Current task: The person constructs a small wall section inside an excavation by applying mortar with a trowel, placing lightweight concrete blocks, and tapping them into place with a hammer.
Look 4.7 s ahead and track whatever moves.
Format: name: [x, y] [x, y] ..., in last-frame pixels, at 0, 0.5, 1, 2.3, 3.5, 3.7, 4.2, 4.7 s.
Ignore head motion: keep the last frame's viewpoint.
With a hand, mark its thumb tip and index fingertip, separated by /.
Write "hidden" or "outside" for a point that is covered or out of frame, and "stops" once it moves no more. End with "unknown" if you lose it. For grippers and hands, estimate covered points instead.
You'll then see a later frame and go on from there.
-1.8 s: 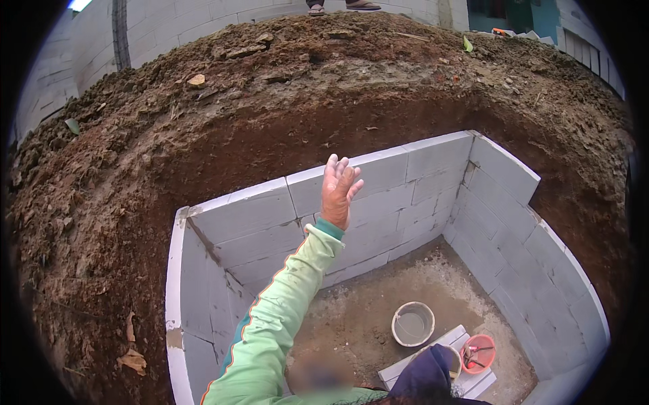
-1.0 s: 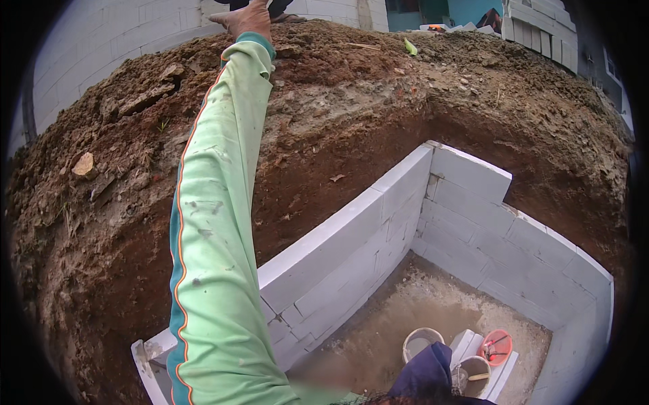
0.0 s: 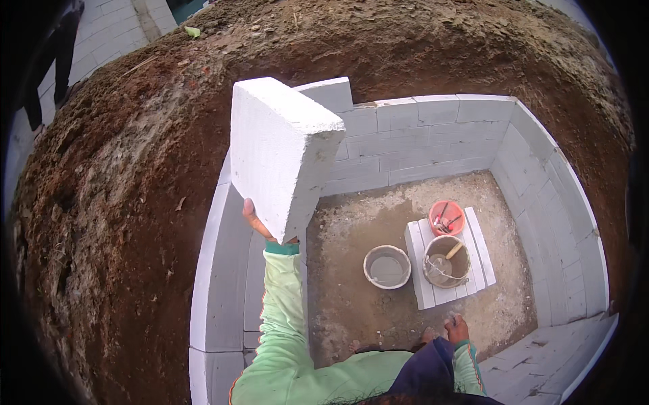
white lightweight concrete block: [284, 152] [496, 247] [563, 288] hidden hidden hidden hidden hidden
left hand: [246, 202]/[260, 169] [445, 267]/[459, 258] [527, 291]/[520, 289] unknown
right hand: [445, 323]/[450, 314] [492, 320]/[503, 305] [542, 313]/[539, 316] unknown

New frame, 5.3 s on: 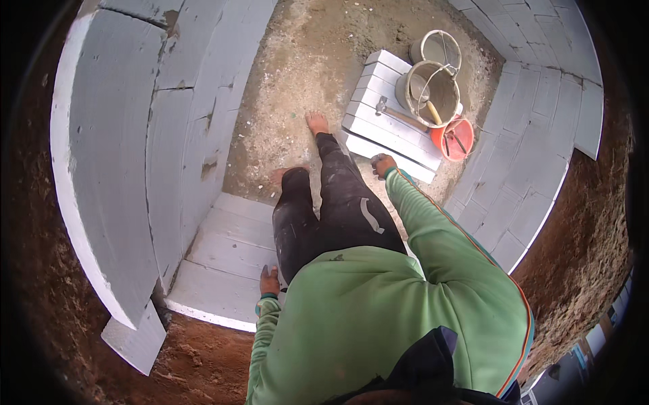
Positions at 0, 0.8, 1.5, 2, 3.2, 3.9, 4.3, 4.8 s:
white lightweight concrete block: [135, 339] [135, 339] [136, 344] [135, 342] [136, 341] [149, 363] [151, 358] [153, 360]
wooden-handled ball-peen hammer: [400, 115] [379, 109] [239, 203] [96, 373] [114, 341] hidden [124, 374] [128, 376]
left hand: [274, 266]/[263, 264] [286, 263]/[265, 268] [119, 331]/[109, 338] [136, 304]/[113, 338] [133, 326]/[103, 331] [126, 315]/[108, 341] [125, 314]/[111, 327] [133, 304]/[115, 327]
right hand: [371, 162]/[371, 161] [382, 115]/[384, 110] [300, 170]/[298, 161] [127, 387]/[99, 366] [123, 334]/[103, 318] unknown

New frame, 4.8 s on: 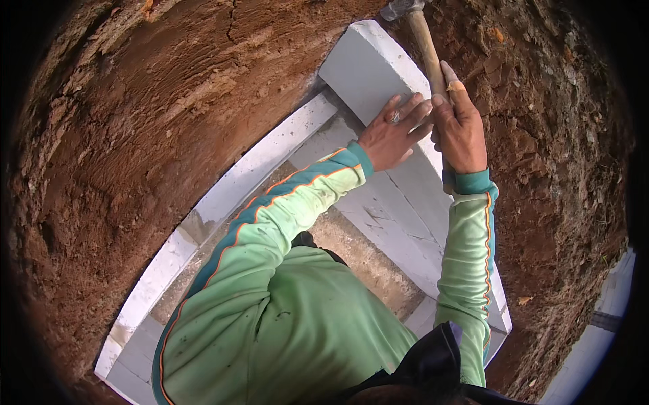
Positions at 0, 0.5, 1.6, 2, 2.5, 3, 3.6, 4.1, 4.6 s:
wooden-handled ball-peen hammer: [436, 81] [435, 80] [467, 84] [443, 85] [437, 86] [434, 87] [438, 162] [459, 203] [472, 211]
small white block fragment: hidden hidden hidden hidden [306, 102] [306, 102] [312, 97] [285, 117] [257, 141]
left hand: [409, 151]/[429, 121] [369, 156]/[349, 112] [378, 136]/[357, 121] [383, 138]/[359, 123] [378, 129]/[356, 121] [358, 138]/[336, 108] [326, 132]/[320, 101] [300, 110]/[297, 109] [288, 173]/[290, 137]
right hand: [441, 96]/[446, 66] [436, 97]/[446, 67] [448, 98]/[470, 68] [440, 96]/[451, 67] [432, 103]/[445, 75] [426, 106]/[442, 80] [413, 192]/[420, 187] [459, 229]/[472, 221] [440, 161]/[467, 141]

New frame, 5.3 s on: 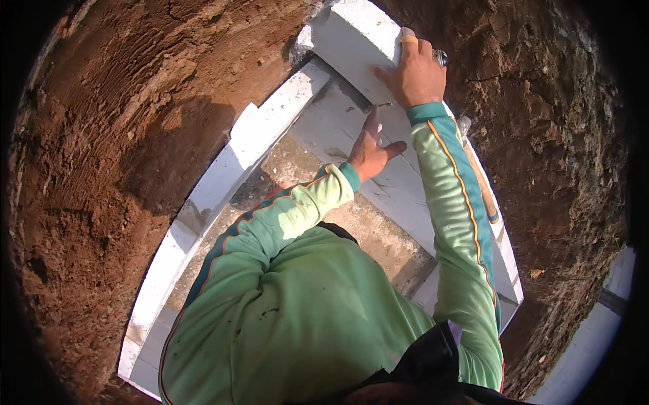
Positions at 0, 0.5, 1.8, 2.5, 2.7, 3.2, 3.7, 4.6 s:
white lightweight concrete block: [362, 49] [362, 45] [350, 194] [332, 209] [332, 212] [329, 208] [302, 209] [303, 212]
masonry trowel with pale handle: hidden hidden [358, 331] [327, 318] [324, 323] [367, 294] [390, 245] [402, 241]
left hand: [404, 144]/[377, 106] [358, 51]/[350, 57] [346, 216]/[361, 181] [330, 228]/[349, 207] [334, 232]/[350, 208] [331, 225]/[339, 193] [293, 212]/[291, 184] [290, 209]/[295, 206]
right hand: [379, 68]/[407, 35] [388, 66]/[414, 31] [345, 268]/[342, 267] [311, 318]/[309, 325] [307, 342]/[313, 341] [328, 313]/[332, 311] [352, 270]/[355, 266] [372, 270]/[374, 268]

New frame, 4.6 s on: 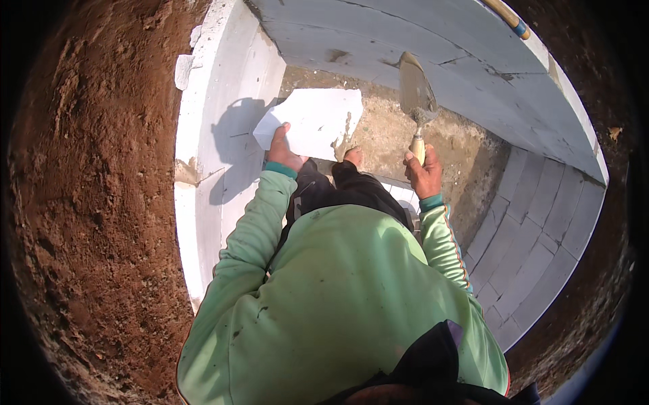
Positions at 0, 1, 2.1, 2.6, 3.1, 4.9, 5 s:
white lightweight concrete block: [311, 123] [303, 118] [325, 117] [301, 85] [219, 20] [299, 114] [301, 113]
masonry trowel with pale handle: [418, 101] [388, 101] [416, 81] [443, 93] [416, 131] [376, 87] [357, 85]
left hand: [286, 124]/[296, 120] [288, 137]/[290, 129] [283, 118]/[290, 89] [263, 111]/[260, 90] [194, 25]/[198, 24] [309, 132]/[291, 95] [310, 132]/[293, 95]
right hand: [406, 155]/[411, 153] [409, 151]/[414, 140] [398, 136]/[401, 135] [416, 144]/[421, 131] [402, 167]/[407, 169] [365, 155]/[378, 126] [363, 153]/[375, 126]

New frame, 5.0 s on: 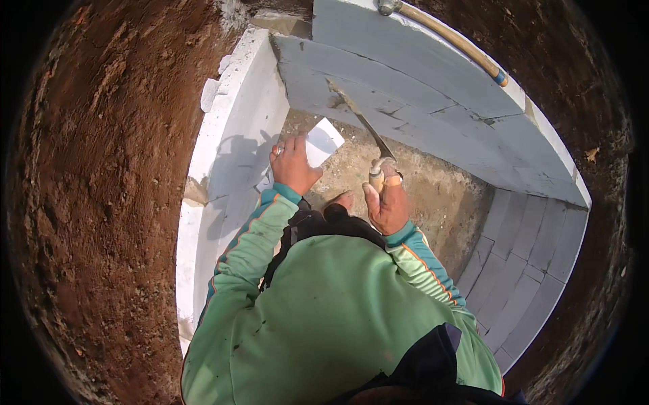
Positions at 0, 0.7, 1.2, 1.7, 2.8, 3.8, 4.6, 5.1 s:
white lightweight concrete block: [309, 150] [306, 158] [303, 166] [316, 166] [328, 158] [351, 103] outside outside
masonry trowel with pale handle: [367, 127] [364, 153] [337, 138] [336, 149] [408, 259] hidden hidden hidden
left hand: [315, 168]/[304, 133] [310, 178]/[298, 144] [304, 187]/[291, 154] [311, 185]/[307, 149] [310, 168]/[303, 126] [300, 117]/[321, 90] [260, 24]/[261, 33] [249, 21]/[246, 27]
right hand: [364, 187]/[375, 163] [349, 187]/[360, 174] [347, 196]/[358, 178] [351, 197]/[361, 186] [386, 265]/[383, 271] [401, 131]/[413, 78] outside outside

